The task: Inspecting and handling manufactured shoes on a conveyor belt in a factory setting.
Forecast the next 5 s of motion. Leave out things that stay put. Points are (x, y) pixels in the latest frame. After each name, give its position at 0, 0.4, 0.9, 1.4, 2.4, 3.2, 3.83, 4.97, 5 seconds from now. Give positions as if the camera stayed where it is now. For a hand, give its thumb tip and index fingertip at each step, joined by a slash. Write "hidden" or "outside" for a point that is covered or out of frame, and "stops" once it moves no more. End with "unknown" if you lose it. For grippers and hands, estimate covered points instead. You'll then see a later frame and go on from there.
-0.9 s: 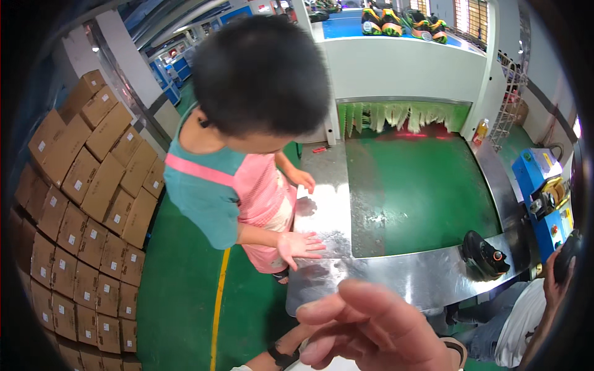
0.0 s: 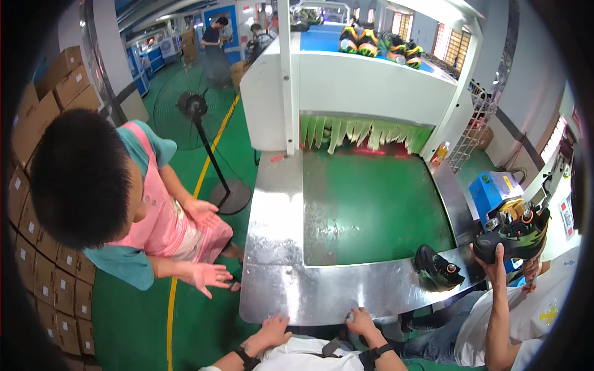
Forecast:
left hand: (291, 334)/(287, 317) (284, 334)/(283, 317) (288, 330)/(284, 314) (291, 327)/(285, 314) (291, 320)/(283, 310) (291, 317)/(282, 309) stops
right hand: (344, 323)/(349, 312) (347, 328)/(358, 307) (356, 315)/(360, 305) (355, 307)/(358, 306) (346, 309)/(351, 310) (348, 309)/(353, 309) (353, 309)/(352, 309) stops

